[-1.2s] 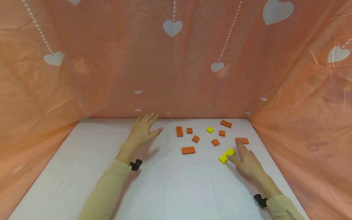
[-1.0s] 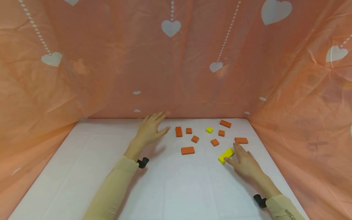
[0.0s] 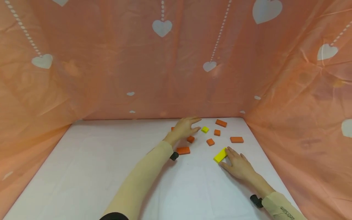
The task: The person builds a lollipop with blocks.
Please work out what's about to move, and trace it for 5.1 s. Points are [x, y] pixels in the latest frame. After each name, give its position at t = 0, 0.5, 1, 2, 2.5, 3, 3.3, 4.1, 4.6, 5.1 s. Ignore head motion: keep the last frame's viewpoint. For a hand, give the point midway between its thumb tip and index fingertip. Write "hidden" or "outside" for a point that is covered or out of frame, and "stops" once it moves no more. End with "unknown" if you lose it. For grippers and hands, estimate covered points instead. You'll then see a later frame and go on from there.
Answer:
long yellow block: [221, 155] [221, 155] [221, 156] [196, 173] [184, 180] [170, 187] [165, 188] [158, 183] stops
small yellow square block: [205, 130] [205, 130] [205, 130] [205, 130] [204, 133] [198, 131] [189, 130] [165, 142] [159, 150] [158, 160]
left hand: [199, 124] [201, 126] [203, 130] [202, 133] [201, 134] [195, 132] [186, 132] [162, 144] [156, 151] [155, 161]
right hand: [221, 157] [220, 157] [219, 158] [194, 174] [182, 181] [168, 187] [162, 188] [156, 184] [156, 185] [159, 189]

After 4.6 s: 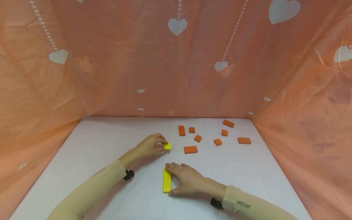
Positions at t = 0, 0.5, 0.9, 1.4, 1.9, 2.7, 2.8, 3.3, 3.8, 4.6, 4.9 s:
long yellow block: [167, 180] [167, 180] [167, 179] [167, 176] [167, 173] stops
small yellow square block: [168, 147] [166, 157] stops
left hand: [164, 148] [163, 158] stops
right hand: [164, 181] [167, 185] [167, 186] [167, 183] [167, 179] [167, 179] [167, 179] [167, 177] [182, 157] [193, 150] [191, 150]

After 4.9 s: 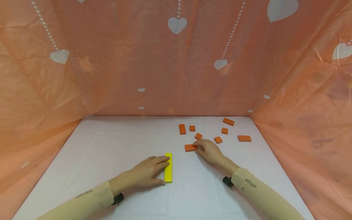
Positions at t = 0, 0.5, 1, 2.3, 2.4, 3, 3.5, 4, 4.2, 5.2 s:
orange rectangular block: [191, 148] [187, 148] [174, 149] [169, 150] stops
small orange square block: [199, 136] [199, 136] [199, 136] [199, 136] [199, 136] [199, 136] [199, 136] [198, 136] [198, 136] [175, 137]
right hand: [192, 148] [187, 148] [175, 149] [170, 151] [170, 151] [174, 143] [194, 133] [197, 137] [197, 137] [174, 137]

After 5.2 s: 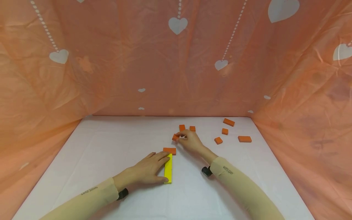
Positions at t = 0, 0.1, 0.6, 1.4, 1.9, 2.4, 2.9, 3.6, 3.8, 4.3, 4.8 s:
small orange square block: [175, 138] [172, 140] [167, 144] stops
small orange square block: [193, 129] [193, 129] [193, 129] [193, 129] [193, 129] [193, 129] [193, 129] [193, 129] [192, 130] [183, 134] [176, 143]
right hand: [175, 138] [172, 139] [165, 144] [165, 145] [170, 136] [188, 125] [190, 128] [189, 129] [188, 128] [180, 134] [171, 143]

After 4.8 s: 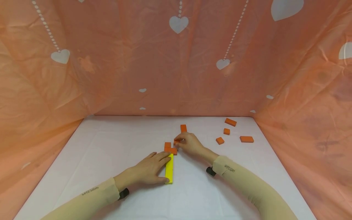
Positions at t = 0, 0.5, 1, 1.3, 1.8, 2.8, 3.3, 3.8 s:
right hand: [173, 143] [170, 145] [170, 144] [170, 145] [171, 144] [182, 129] [181, 130] [177, 130]

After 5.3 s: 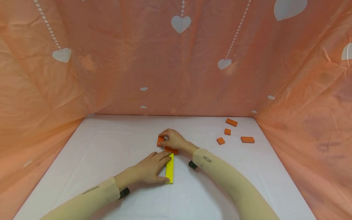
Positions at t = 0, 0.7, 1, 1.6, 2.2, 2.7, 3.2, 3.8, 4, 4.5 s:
left hand: [168, 169] [168, 170] [168, 169] [168, 169] [168, 169] [168, 168] [170, 162] [170, 161] unknown
right hand: [157, 140] [159, 139] [160, 139] [160, 140] [160, 139] [168, 131] [205, 125] [243, 137] [245, 138] [245, 140]

